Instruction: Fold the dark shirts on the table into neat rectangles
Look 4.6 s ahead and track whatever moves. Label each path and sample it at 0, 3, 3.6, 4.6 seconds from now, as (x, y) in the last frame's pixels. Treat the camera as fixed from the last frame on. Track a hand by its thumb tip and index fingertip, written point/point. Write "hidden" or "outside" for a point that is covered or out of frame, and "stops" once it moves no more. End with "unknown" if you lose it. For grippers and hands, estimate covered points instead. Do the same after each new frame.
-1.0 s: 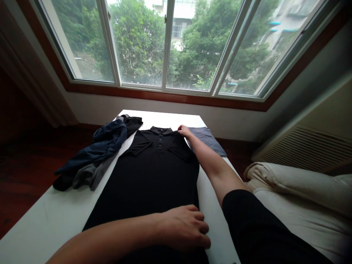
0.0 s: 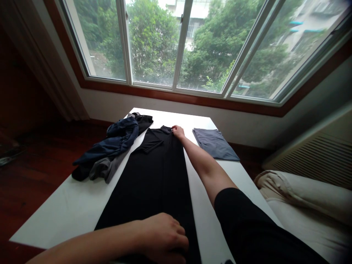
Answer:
black polo shirt: (154, 183) (165, 171) (170, 166) (176, 164)
left hand: outside/(183, 254) (190, 227)/(199, 222) (204, 210)/(211, 201) (163, 129)/(162, 129)
right hand: (173, 130)/(171, 129) (176, 136)/(180, 133) (182, 129)/(183, 128) (133, 204)/(135, 195)

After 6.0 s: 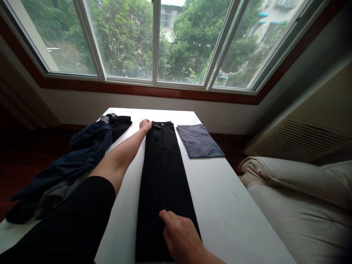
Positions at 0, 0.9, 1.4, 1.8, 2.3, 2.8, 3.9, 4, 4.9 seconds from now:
left hand: (151, 124)/(152, 124) (159, 136)/(156, 131) (152, 143)/(158, 144) (152, 142)/(156, 144) (153, 134)/(153, 130) (151, 130)/(149, 122) (150, 125)/(149, 123) (152, 127)/(151, 124) (162, 147)/(162, 140)
right hand: (170, 232)/(160, 222) (169, 228)/(163, 228) (166, 233)/(159, 233) (166, 239)/(158, 242) (168, 232)/(163, 227) (166, 228)/(166, 222) unknown

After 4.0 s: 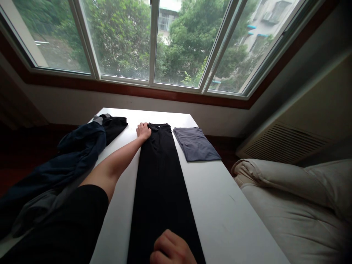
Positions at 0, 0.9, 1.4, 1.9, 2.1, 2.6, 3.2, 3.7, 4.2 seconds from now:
black polo shirt: (162, 183) (161, 187) (162, 193) (162, 193) (162, 193) (162, 193) (162, 193) (162, 193) (161, 196)
left hand: (150, 129)/(149, 126) (161, 150)/(160, 143) (155, 170)/(156, 157) (160, 178)/(164, 166) (164, 184)/(168, 170) (173, 198)/(175, 183) (169, 196)/(170, 178) (155, 221)/(166, 206) outside/(148, 245)
right hand: outside/(157, 263) outside/(138, 232) (161, 252)/(150, 237) outside/(154, 257) outside outside outside (179, 258)/(168, 258) outside/(174, 252)

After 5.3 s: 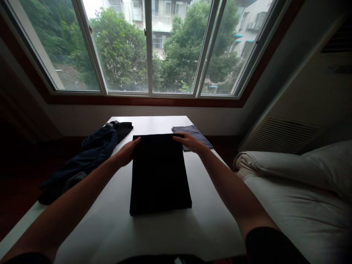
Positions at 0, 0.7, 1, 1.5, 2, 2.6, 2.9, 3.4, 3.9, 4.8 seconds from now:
black polo shirt: (159, 173) (158, 169) (158, 170) (156, 165) (158, 165) (156, 165) (156, 165) (157, 169) stops
left hand: (142, 139)/(145, 146) (143, 148)/(145, 145) (139, 146)/(140, 142) (144, 151)/(147, 143) (144, 149)/(146, 142) (142, 147)/(146, 145) (140, 142)/(142, 141) (151, 152)/(148, 145) (159, 170)/(160, 156) (135, 201)/(148, 185)
right hand: (172, 137)/(172, 138) (171, 145)/(168, 144) (171, 147)/(170, 145) (145, 190)/(146, 184) (145, 195)/(147, 192) (146, 197)/(147, 194) (146, 189)/(150, 187) (162, 165)/(162, 154) (162, 157)/(161, 150) (174, 184)/(171, 177)

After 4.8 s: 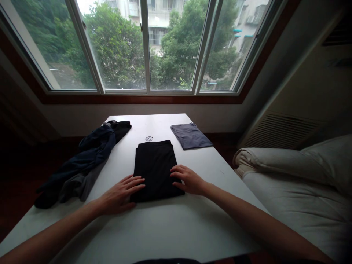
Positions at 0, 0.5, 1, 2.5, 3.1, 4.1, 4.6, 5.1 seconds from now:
black polo shirt: (156, 169) (156, 171) (156, 172) (156, 161) (204, 181) (195, 132) (187, 132) (192, 133)
left hand: (134, 203)/(147, 187) (130, 195)/(137, 195) (131, 199)/(144, 192) (140, 174)/(141, 171) (169, 106)/(163, 111) (194, 138)/(193, 138) (191, 155)/(191, 155) (134, 135)/(134, 134)
right hand: (174, 185)/(171, 178) (181, 195)/(184, 196) (178, 202)/(176, 194) (181, 177)/(177, 176) unknown

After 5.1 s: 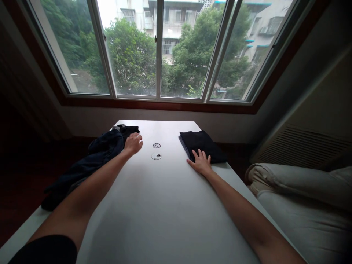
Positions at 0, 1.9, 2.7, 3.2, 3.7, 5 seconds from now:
navy button-up shirt: (96, 155) (140, 164) (143, 163) (121, 189) (126, 196) hidden
left hand: (142, 141)/(142, 140) (140, 159)/(144, 152) (141, 142)/(143, 144) (115, 128)/(123, 142) (118, 132)/(132, 150) unknown
right hand: (188, 159)/(193, 150) (193, 148)/(191, 154) (174, 157)/(173, 157) (165, 194)/(164, 195) (168, 184)/(165, 177) unknown

